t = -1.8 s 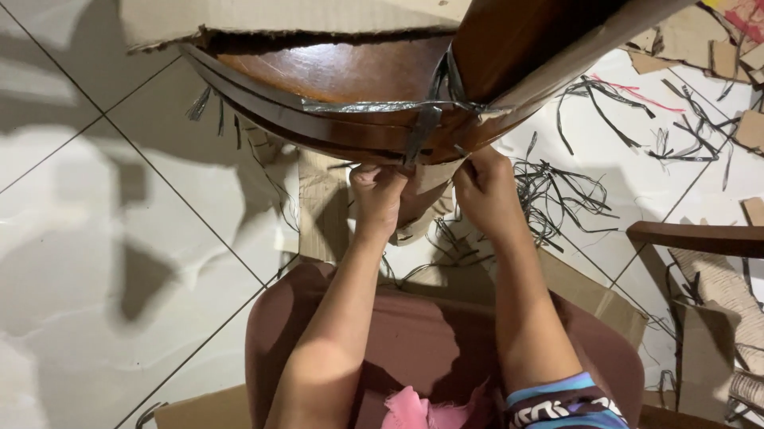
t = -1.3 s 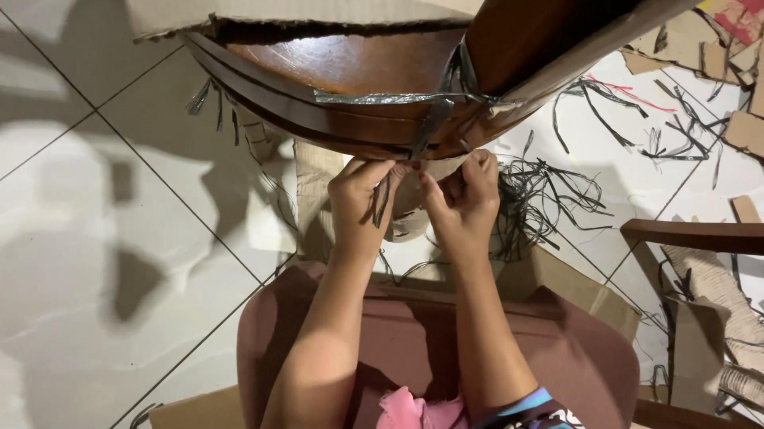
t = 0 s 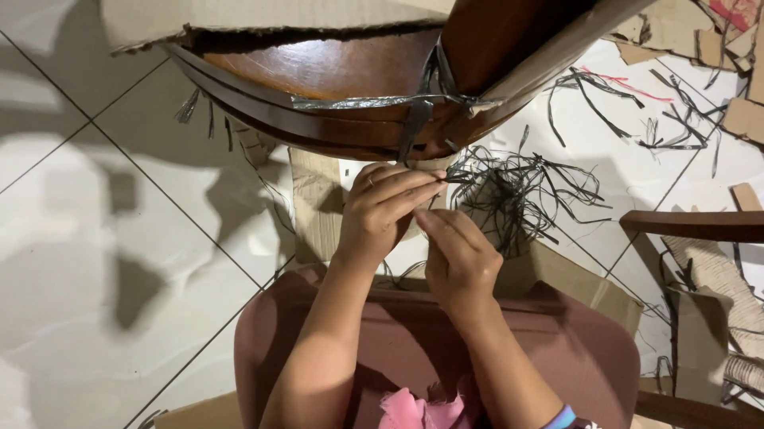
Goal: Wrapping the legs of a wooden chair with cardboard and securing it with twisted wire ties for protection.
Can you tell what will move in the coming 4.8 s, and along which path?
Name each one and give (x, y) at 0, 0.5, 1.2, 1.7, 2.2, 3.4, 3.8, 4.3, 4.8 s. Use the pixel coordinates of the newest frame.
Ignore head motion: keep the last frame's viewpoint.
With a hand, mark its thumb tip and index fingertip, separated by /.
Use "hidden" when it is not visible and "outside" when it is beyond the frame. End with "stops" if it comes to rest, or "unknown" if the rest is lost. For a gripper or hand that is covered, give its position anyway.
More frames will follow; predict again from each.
black plastic string tie: (446, 180) (438, 181) (437, 201) (429, 206) (425, 203) (422, 182) stops
left hand: (433, 191)/(444, 185) (431, 191)/(435, 191) (439, 188)/(446, 199) (435, 187)/(448, 197) (432, 190)/(429, 204) (386, 165)/(393, 179) (387, 162)/(392, 174) (414, 181)/(414, 180) (427, 182)/(416, 184)
right hand: (432, 219)/(412, 211) (442, 182)/(440, 178) (447, 190)/(448, 193) (449, 182)/(439, 179) (434, 182)/(442, 183) (436, 207)/(432, 217) (447, 202)/(439, 213) (437, 190)/(434, 204) (416, 218)/(418, 229)

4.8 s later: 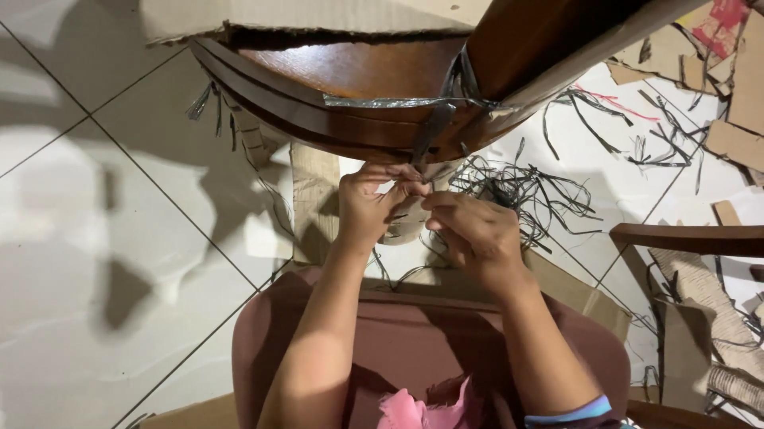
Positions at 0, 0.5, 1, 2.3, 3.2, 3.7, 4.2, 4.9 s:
black plastic string tie: hidden hidden hidden hidden hidden hidden (439, 221) (475, 213)
left hand: (433, 181)/(422, 183) (423, 182)/(429, 192) (421, 182)/(417, 180) (424, 195)/(393, 167) (404, 191)/(393, 186) (433, 276)/(443, 278) (454, 285)/(468, 295) (487, 216)/(488, 216)
right hand: (424, 214)/(426, 225) (417, 193)/(418, 192) (432, 194)/(433, 188) (434, 192)/(429, 189) (441, 210)/(443, 207) (487, 257)/(489, 259) (436, 226)/(438, 218) (465, 241)/(468, 234)

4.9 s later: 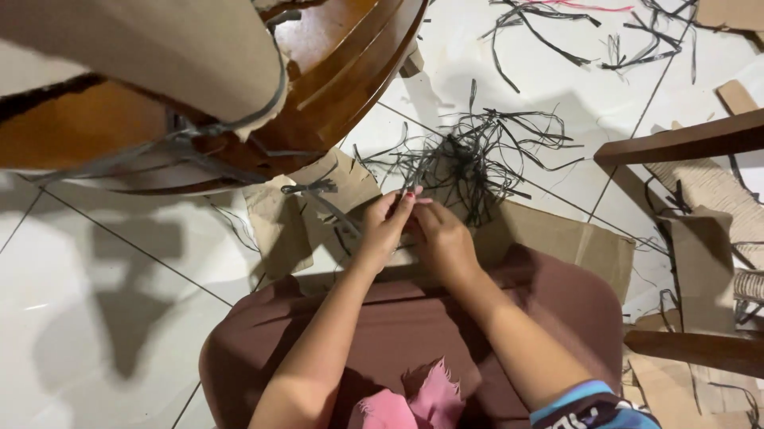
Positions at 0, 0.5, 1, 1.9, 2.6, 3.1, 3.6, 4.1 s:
black plastic string tie: (411, 191) (420, 197) (452, 185) (316, 178) (331, 215) (319, 214) stops
left hand: (418, 193)/(426, 190) (420, 201)/(427, 200) (401, 187)/(421, 191) (296, 160)/(301, 142) (308, 240)/(324, 233) (318, 208)/(340, 214) (327, 216)/(328, 225) (319, 222)/(321, 232)
right hand: (411, 222)/(411, 214) (418, 199)/(424, 206) (477, 192)/(483, 184) (376, 142)/(377, 150) (350, 198)/(349, 194) (337, 228)/(331, 230) (346, 210)/(348, 207) (336, 209)/(331, 209)

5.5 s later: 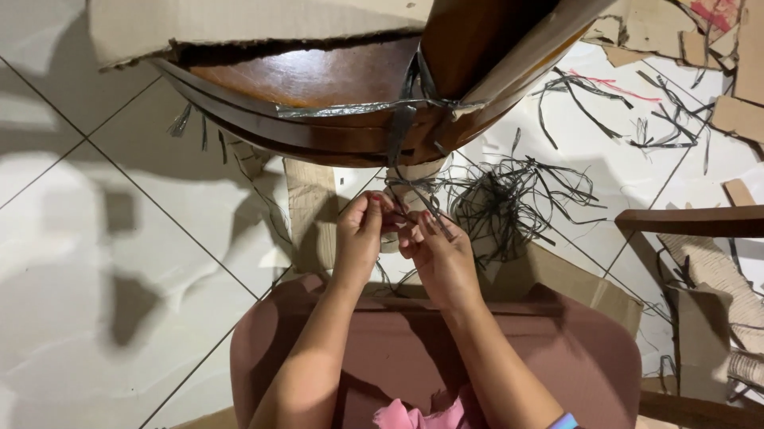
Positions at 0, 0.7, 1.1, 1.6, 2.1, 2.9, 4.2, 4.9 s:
black plastic string tie: (399, 219) (384, 217) (399, 197) (404, 201) (408, 203) (400, 219) (402, 211) (402, 207)
left hand: (376, 192)/(396, 209) (360, 171)/(375, 181) (350, 169)/(352, 180) (356, 173)/(347, 183) (401, 206)/(390, 212) (404, 209)/(402, 199) (404, 211)/(399, 202) (399, 214)/(398, 204)
right hand: (422, 215)/(410, 221) (391, 245)/(398, 251) (431, 226)/(422, 225) (433, 214)/(428, 216) (421, 223)/(420, 223) (378, 255)/(380, 259) (400, 218)/(402, 214) (401, 207)/(407, 201)

